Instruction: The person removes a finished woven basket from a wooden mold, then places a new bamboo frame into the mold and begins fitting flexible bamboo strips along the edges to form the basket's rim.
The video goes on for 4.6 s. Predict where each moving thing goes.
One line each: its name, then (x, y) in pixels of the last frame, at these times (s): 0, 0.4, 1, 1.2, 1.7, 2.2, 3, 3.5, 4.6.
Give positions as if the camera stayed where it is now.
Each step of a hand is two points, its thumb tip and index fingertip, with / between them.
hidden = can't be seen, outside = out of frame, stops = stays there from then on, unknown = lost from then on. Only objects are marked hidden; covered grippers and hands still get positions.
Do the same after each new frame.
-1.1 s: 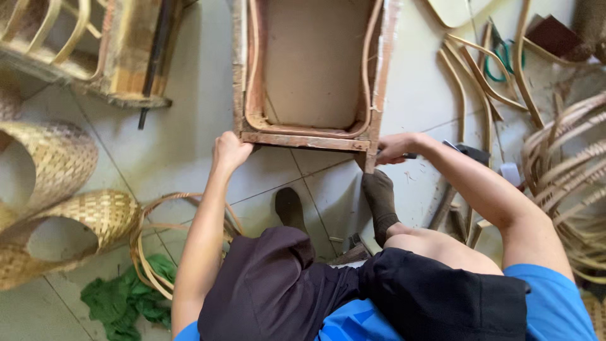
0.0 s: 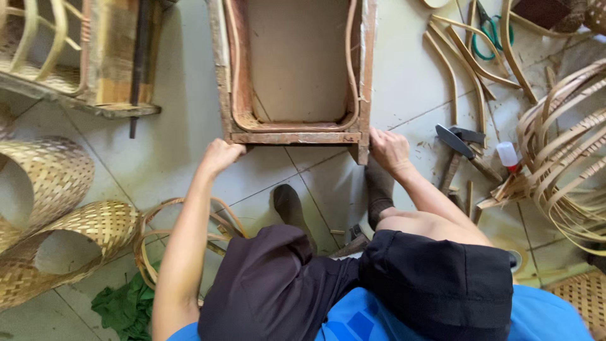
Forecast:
rectangular wooden mold with bamboo rim: (295, 40) (301, 60) (299, 61) (299, 63) (297, 64) (302, 59) (309, 50) (310, 94) (286, 127)
black metal socket wrench: (393, 148) (391, 150) (392, 155) (394, 154) (401, 151) (408, 148) (397, 149) (402, 178) (369, 8)
left hand: (244, 152)/(237, 159) (262, 175)/(255, 184) (261, 175)/(252, 187) (259, 176)/(252, 187) (258, 176)/(252, 186) (262, 173)/(254, 181) (266, 159)/(257, 161) (260, 186)/(250, 156) (220, 14)/(221, 24)
right hand: (370, 140)/(372, 135) (387, 164)/(389, 160) (385, 160)/(381, 147) (383, 159)/(382, 149) (381, 165)/(378, 156) (381, 162)/(384, 144) (392, 151)/(389, 140) (398, 182)/(394, 171) (362, 37)/(371, 27)

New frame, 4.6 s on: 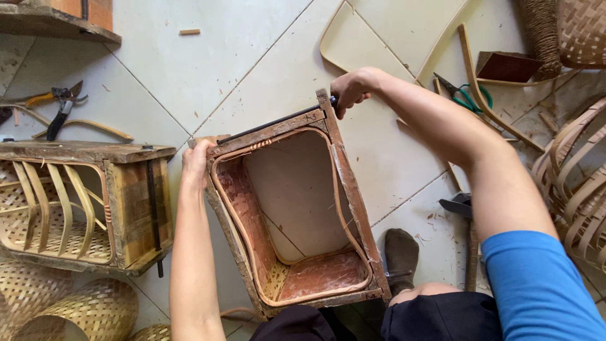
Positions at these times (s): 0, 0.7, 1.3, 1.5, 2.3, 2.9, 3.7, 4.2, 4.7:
rectangular wooden mold with bamboo rim: (294, 216) (297, 209) (298, 207) (300, 208) (303, 206) (297, 198) (322, 160) (276, 144) (316, 180)
black metal socket wrench: (338, 99) (365, 87) (366, 88) (365, 88) (358, 86) (392, 129) (385, 150) stops
left hand: (211, 142)/(214, 146) (212, 140)/(216, 148) (214, 134)/(213, 151) (202, 126)/(218, 143) (194, 121)/(214, 145) (232, 205)/(228, 195) (322, 273)/(329, 259) (240, 225)/(236, 209) (280, 233)/(245, 211)
right hand: (340, 122)/(345, 112) (329, 90)/(330, 83) (340, 100)/(343, 89) (339, 101)/(344, 94) (343, 94)/(341, 87) (397, 130)/(401, 119) unknown

